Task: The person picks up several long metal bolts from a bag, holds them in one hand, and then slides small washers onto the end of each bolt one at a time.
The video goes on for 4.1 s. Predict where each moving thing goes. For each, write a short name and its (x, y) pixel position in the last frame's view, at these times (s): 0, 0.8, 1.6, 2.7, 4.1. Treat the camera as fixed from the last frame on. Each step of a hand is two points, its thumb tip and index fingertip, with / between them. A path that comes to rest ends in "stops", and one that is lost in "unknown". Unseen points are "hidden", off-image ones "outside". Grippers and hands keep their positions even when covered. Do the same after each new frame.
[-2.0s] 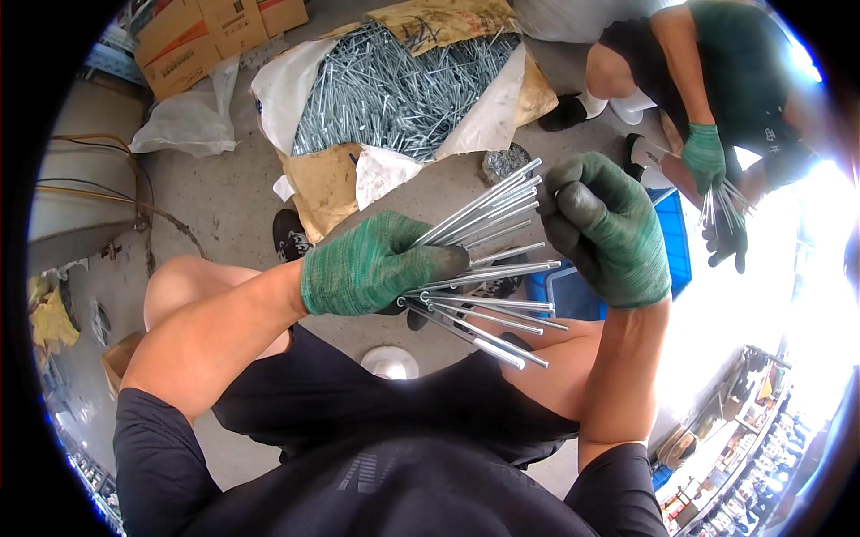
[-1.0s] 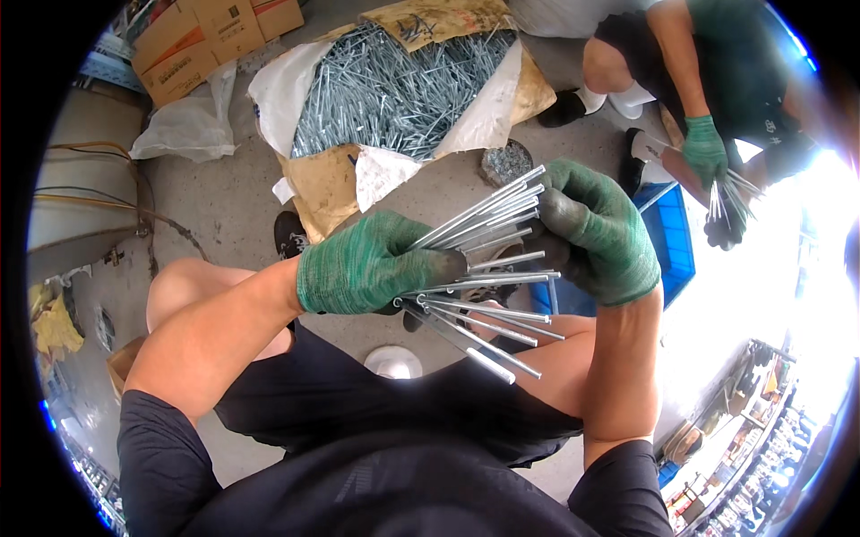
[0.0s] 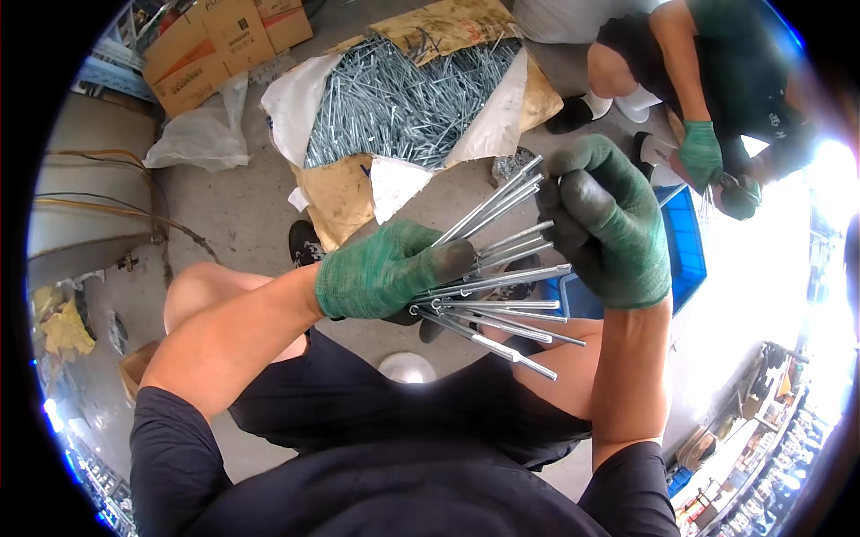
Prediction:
left hand: (472, 243)/(451, 299) (480, 255)/(457, 297) (468, 246)/(455, 291) (464, 234)/(455, 291) (447, 320)/(478, 279)
right hand: (586, 182)/(559, 167) (571, 206)/(533, 183) (578, 189)/(549, 172) (566, 170)/(534, 168) (574, 187)/(559, 180)

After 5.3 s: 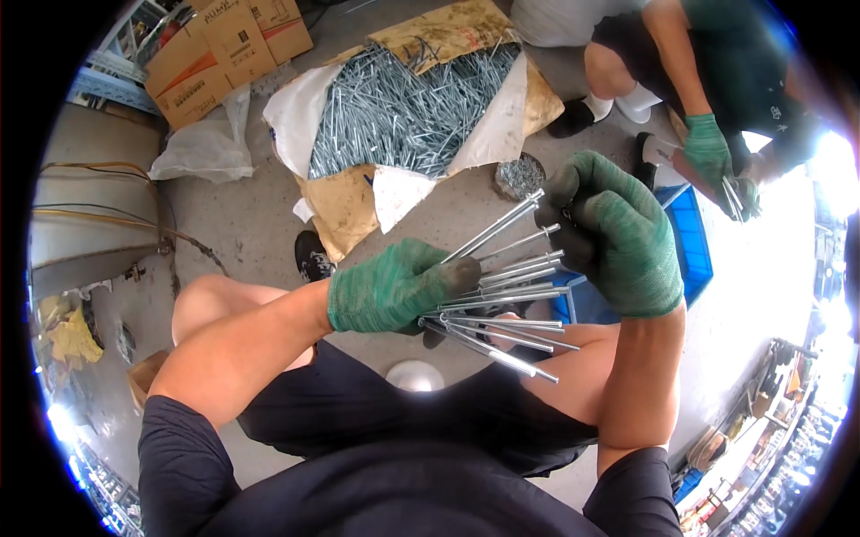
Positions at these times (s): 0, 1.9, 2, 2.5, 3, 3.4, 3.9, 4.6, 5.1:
bunch of long metal bolts: (489, 287) (482, 280) (483, 278) (491, 279) (498, 289) (495, 287) (498, 285) (485, 317) (522, 220)
handful of small washers: (567, 215) (595, 208) (597, 211) hidden hidden hidden hidden hidden hidden
left hand: (480, 260)/(454, 322) (452, 303)/(457, 283) (445, 317)/(456, 283) (482, 255)/(459, 307) (485, 264)/(455, 313) (460, 290)/(479, 277) (481, 257)/(461, 310) (460, 306)/(458, 315) (494, 223)/(493, 232)
right hand: (587, 202)/(558, 192) (602, 179)/(576, 163) (603, 182)/(580, 167) (574, 200)/(550, 184) (573, 217)/(556, 200) (575, 200)/(549, 194) (566, 191)/(532, 200) (542, 165)/(533, 175) (555, 144)/(541, 149)

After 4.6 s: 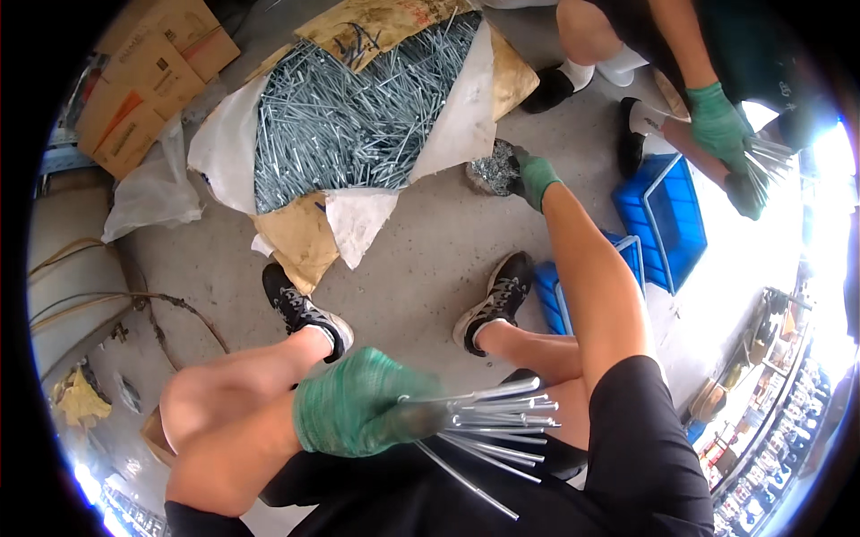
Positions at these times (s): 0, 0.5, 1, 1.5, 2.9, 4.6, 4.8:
bunch of long metal bolts: (473, 422) (510, 311) (509, 339) (496, 347) (473, 291) (539, 362) (536, 359)
left hand: (444, 420)/(444, 417) (474, 338)/(473, 318) (492, 340)/(483, 335) (464, 342)/(446, 320) (384, 338)/(450, 278) (268, 228)/(494, 184) (265, 214)/(515, 216)
right hand: (520, 149)/(510, 160) (539, 144)/(521, 149) (596, 360)/(585, 303) (558, 354)/(563, 300) (493, 356)/(459, 295) (587, 450)/(557, 355) (592, 430)/(555, 324)

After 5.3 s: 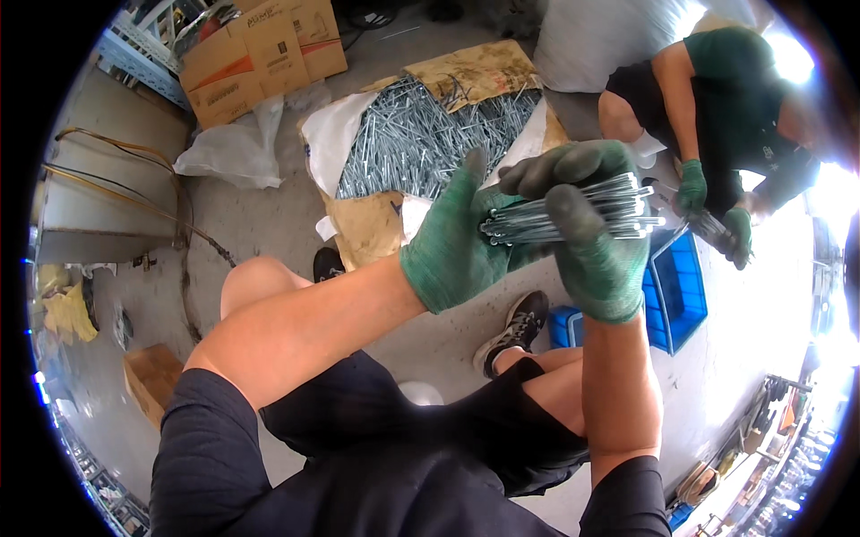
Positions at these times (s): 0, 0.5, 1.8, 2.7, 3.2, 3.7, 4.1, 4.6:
bunch of long metal bolts: (564, 215) (550, 218) (583, 364) hidden hidden hidden hidden hidden
left hand: (461, 135)/(553, 173) (464, 131)/(538, 169) (468, 242)/(469, 241) (484, 252)/(478, 258) (480, 320)/(475, 303) (450, 311)/(458, 306) (423, 290)/(425, 293) (413, 279)/(416, 283)
right hand: (556, 194)/(563, 165) (548, 172)/(541, 189) (603, 344)/(596, 350) (544, 324)/(542, 328) (597, 292)/(592, 294) (406, 131)/(427, 120) (396, 126)/(423, 120) (403, 133)/(423, 127)

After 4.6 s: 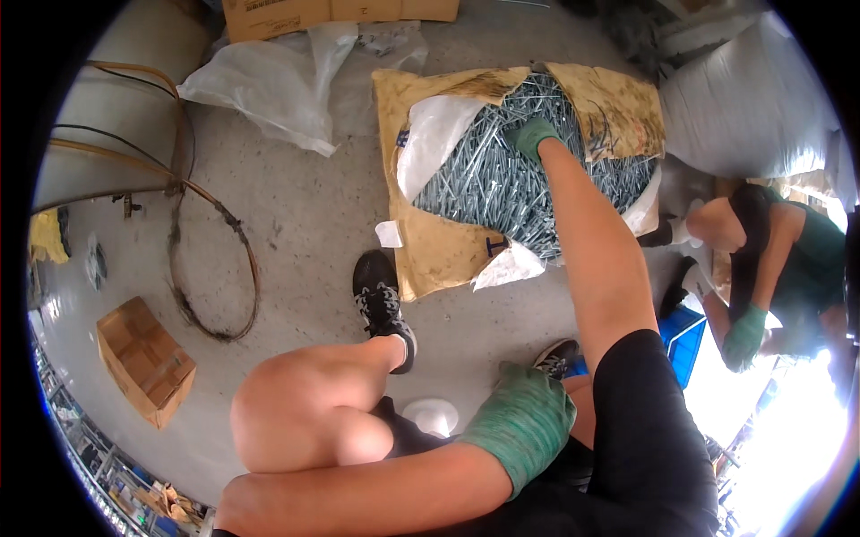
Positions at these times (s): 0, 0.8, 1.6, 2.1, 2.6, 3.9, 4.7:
bunch of long metal bolts: hidden (570, 161) (662, 209) (656, 490) (735, 505) (681, 423) (699, 450)
left hand: (550, 414)/(545, 410) (549, 412)/(546, 406) (587, 381)/(576, 352) (757, 364)/(723, 358) (689, 324)/(684, 333) (660, 389)/(652, 377) (653, 424)/(635, 414)
right hand: (501, 133)/(521, 132) (541, 164)/(559, 160) (636, 205)/(649, 230) (624, 453)/(610, 457) (723, 465)/(693, 459) (626, 422)/(634, 427) (725, 411)/(714, 377)

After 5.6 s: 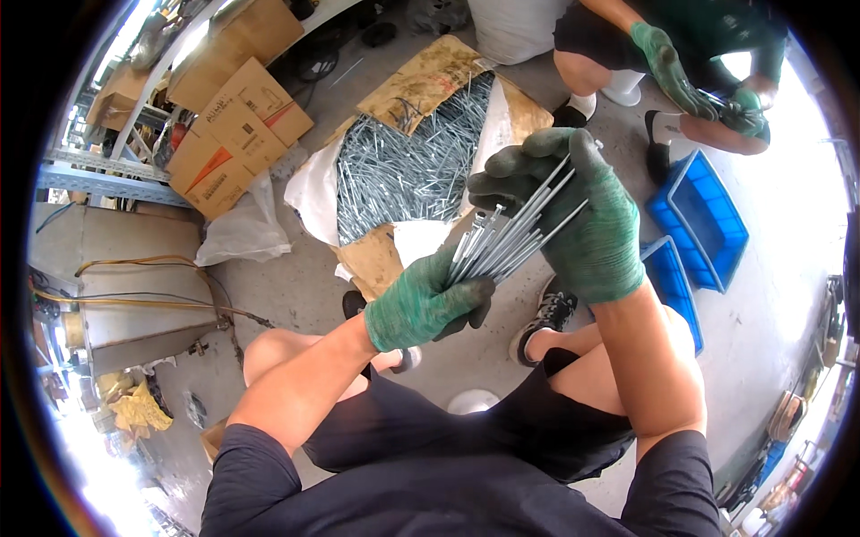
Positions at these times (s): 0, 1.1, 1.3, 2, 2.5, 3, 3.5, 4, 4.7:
bunch of long metal bolts: (494, 250) (491, 270) (485, 265) (501, 256) (463, 258) (433, 253) (413, 237) (442, 266) (464, 212)
left hand: (488, 282)/(488, 286) (488, 287)/(508, 296) (483, 279)/(505, 289) (498, 284)/(505, 290) (476, 269)/(496, 263) (446, 238)/(446, 263) (417, 218)/(434, 226) (466, 271)/(455, 278) (390, 181)/(445, 183)
right hand: (598, 138)/(532, 140) (494, 243)/(474, 227) (490, 233)/(466, 216) (656, 90)/(632, 106) (513, 147)/(505, 163) (507, 145)/(505, 172) (412, 331)/(404, 304) (428, 237)/(409, 251) (415, 208)/(426, 184)

